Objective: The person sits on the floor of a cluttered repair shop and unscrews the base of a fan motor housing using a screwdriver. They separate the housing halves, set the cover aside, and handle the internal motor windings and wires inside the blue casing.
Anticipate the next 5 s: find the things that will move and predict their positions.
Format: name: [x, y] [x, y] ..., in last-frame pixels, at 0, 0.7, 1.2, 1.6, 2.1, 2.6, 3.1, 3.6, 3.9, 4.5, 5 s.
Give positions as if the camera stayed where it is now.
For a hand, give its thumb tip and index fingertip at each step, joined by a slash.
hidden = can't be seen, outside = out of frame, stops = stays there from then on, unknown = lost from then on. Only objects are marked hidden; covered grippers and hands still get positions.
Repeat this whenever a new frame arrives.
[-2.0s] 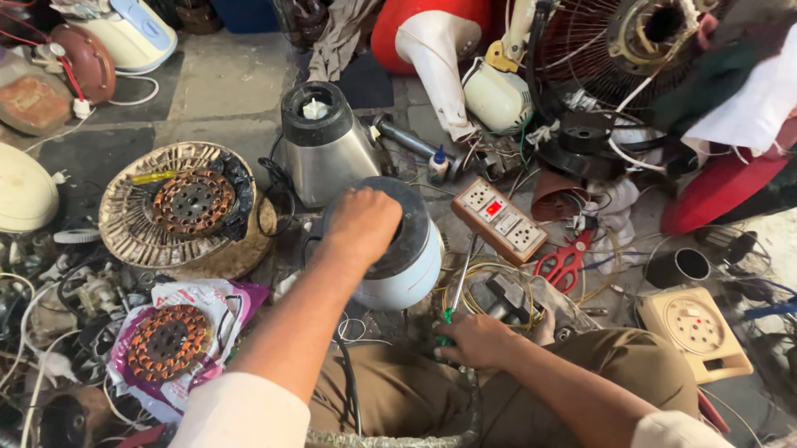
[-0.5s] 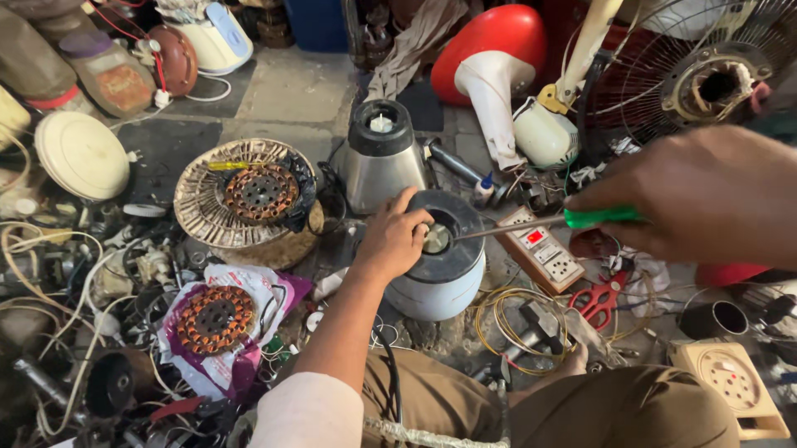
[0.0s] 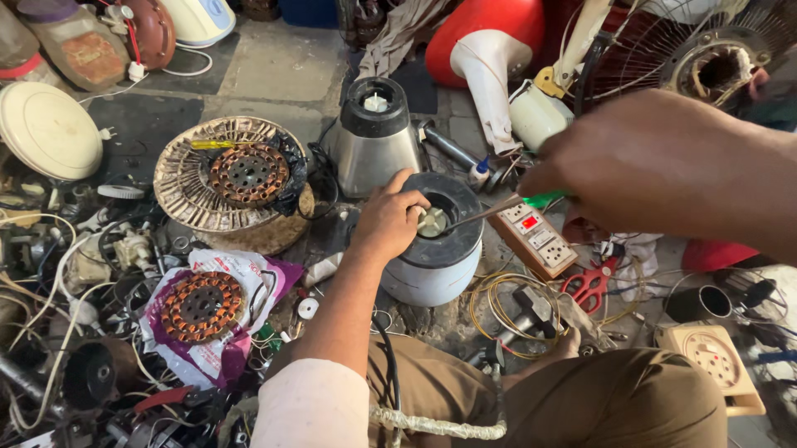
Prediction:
light blue mixer motor housing with black vented base: [431, 241] [431, 241] [431, 241] [431, 241] [429, 224] [434, 215] [450, 247] [440, 239] [438, 237] [427, 238] [439, 242]
green-handled screwdriver with bare steel shaft: [517, 203] [559, 295] [535, 292] [541, 297] [475, 309] stops
small off-white plastic coupler: [431, 223] [431, 218] [362, 280] [309, 328] stops
dirty grey rag: [589, 320] [589, 320] [589, 320] [589, 320] [589, 320] [589, 320] [589, 320] [589, 320] [589, 320] [589, 320] [615, 371]
left hand: [418, 210]/[426, 207] [415, 212]/[422, 209] [330, 278]/[300, 272] [459, 279]/[444, 244] [474, 198]/[440, 169] [343, 171]/[377, 169] [395, 227]/[430, 228] [380, 202]/[399, 201] [405, 210]/[390, 188] [395, 236]/[364, 218] [460, 285]/[448, 237]
right hand: [589, 222]/[540, 196] [585, 339]/[588, 300] [547, 320]/[551, 294] [556, 335]/[551, 295] [521, 306]/[532, 277] [541, 227]/[495, 223] [516, 246]/[514, 232] [521, 257]/[509, 260] [521, 333]/[515, 322] [501, 372]/[498, 348] [643, 380]/[654, 360]

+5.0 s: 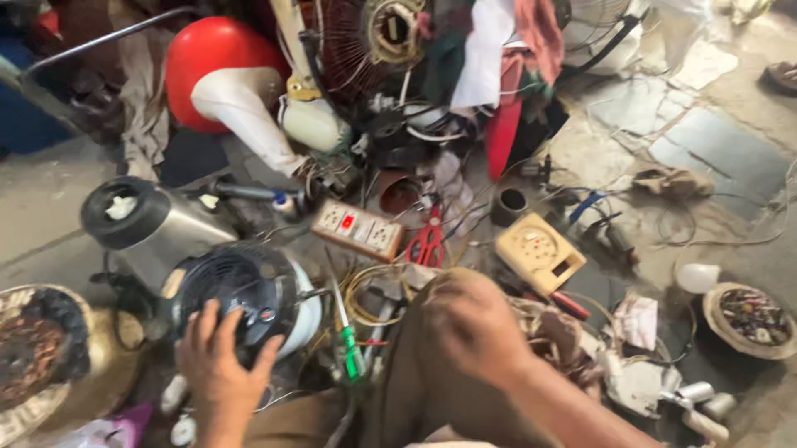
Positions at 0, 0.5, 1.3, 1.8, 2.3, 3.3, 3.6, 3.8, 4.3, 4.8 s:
dirty grey rag: [468, 305] [514, 322] [497, 266] [506, 265] stops
pinkish-brown cloth: [558, 342] [558, 342] [558, 342] [544, 329] [557, 362] hidden hidden hidden hidden hidden
left hand: [280, 336]/[236, 306] [275, 342]/[231, 311] [269, 347]/[221, 328] unknown
right hand: [448, 325]/[441, 307] [527, 336]/[508, 294] [569, 281]/[565, 252] [530, 397]/[565, 360] [580, 357]/[581, 344] unknown

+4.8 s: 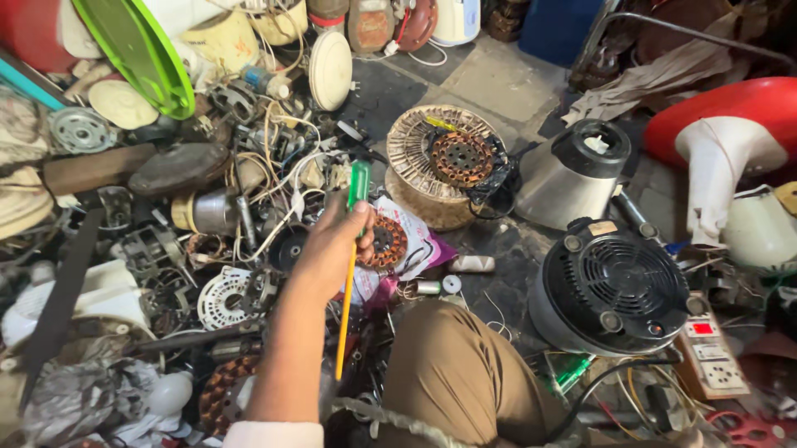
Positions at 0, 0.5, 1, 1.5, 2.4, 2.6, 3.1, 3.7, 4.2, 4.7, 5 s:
light blue mixer motor housing with black vented base: [610, 292] [610, 292] [610, 292] [610, 292] [618, 284] [620, 283] [621, 282] [624, 284] stops
long green-handled screwdriver with yellow shaft: [352, 255] [556, 385] outside outside outside outside outside [791, 283] outside [791, 284] [780, 291]
left hand: [370, 204]/[376, 201] [635, 432]/[656, 411] [530, 400]/[546, 386] [596, 408]/[593, 389] [599, 349]/[604, 276] stops
right hand: [705, 410]/[698, 400] outside outside outside outside outside outside outside outside outside outside

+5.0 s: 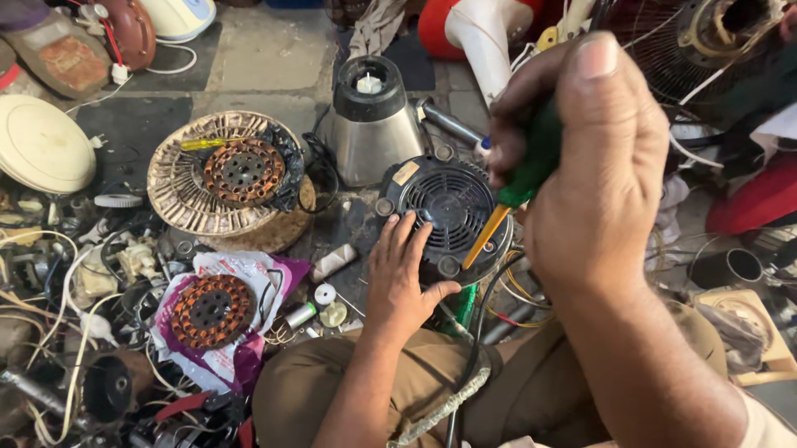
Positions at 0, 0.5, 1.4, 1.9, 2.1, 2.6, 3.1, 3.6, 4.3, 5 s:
long green-handled screwdriver with yellow shaft: [502, 212] [501, 199] [504, 215] [485, 207] [491, 206] [479, 213] [471, 212] [491, 206] [478, 221] [485, 217]
left hand: [460, 287]/[425, 222] [460, 288]/[426, 223] [462, 288]/[433, 226] [485, 245]/[480, 232] [480, 249]/[480, 235] [478, 253]/[474, 242] [485, 256]/[472, 245] [453, 295]/[439, 231] stops
right hand: [602, 99]/[521, 138] [564, 46]/[507, 141] [527, 21]/[438, 114] [531, 35]/[465, 106] [550, 41]/[467, 118] [463, 226]/[474, 201] [480, 230]/[474, 207] [479, 242]/[477, 212] [470, 252]/[468, 227] [473, 246]/[466, 216]

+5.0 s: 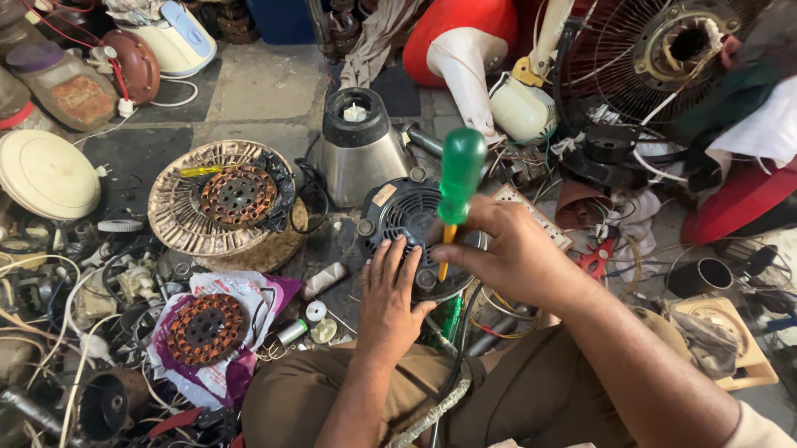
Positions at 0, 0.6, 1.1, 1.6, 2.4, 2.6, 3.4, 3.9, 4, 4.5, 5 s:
long green-handled screwdriver with yellow shaft: [450, 230] [483, 185] [522, 135] [392, 162] [376, 188] [360, 176] [350, 178] [343, 182] stops
left hand: [434, 306]/[416, 246] [440, 305]/[410, 245] [398, 295]/[400, 280] [380, 264]/[366, 246] [385, 269]/[361, 236] [383, 269]/[357, 237] [373, 225]/[370, 224] [368, 217]/[369, 207] [370, 214]/[369, 206] [372, 220]/[368, 213] [367, 221]/[360, 215]
right hand: [440, 257]/[433, 230] [465, 223]/[458, 191] [471, 186]/[472, 153] [368, 190]/[369, 168] [349, 204]/[358, 180] [343, 205]/[352, 181] [288, 13]/[297, 75] [268, 10]/[289, 122] [278, 12]/[278, 110] [271, 13]/[262, 93] [271, 33]/[242, 82]

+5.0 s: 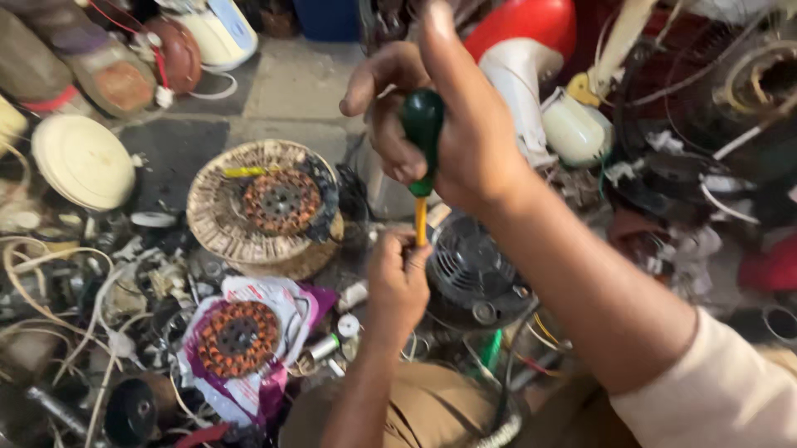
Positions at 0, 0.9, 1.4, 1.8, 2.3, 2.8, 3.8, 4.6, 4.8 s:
long green-handled screwdriver with yellow shaft: [421, 205] [420, 205] [410, 201] [422, 213] [423, 209] [486, 149] [479, 134] [477, 117] [469, 128]
left hand: [425, 245]/[417, 238] [435, 248]/[413, 234] [357, 252]/[379, 254] [361, 249]/[385, 252] [360, 248]/[386, 251] [362, 248]/[386, 251] [439, 260]/[414, 245] [474, 178]/[468, 169] [468, 175]/[465, 175]
right hand: [406, 55]/[351, 105] [412, 234]/[415, 209] [408, 234]/[405, 207] [412, 243]/[408, 215] [412, 248]/[408, 225] [458, 201]/[448, 164] [465, 159]/[476, 142] [452, 128]/[483, 69] outside/[452, 16]

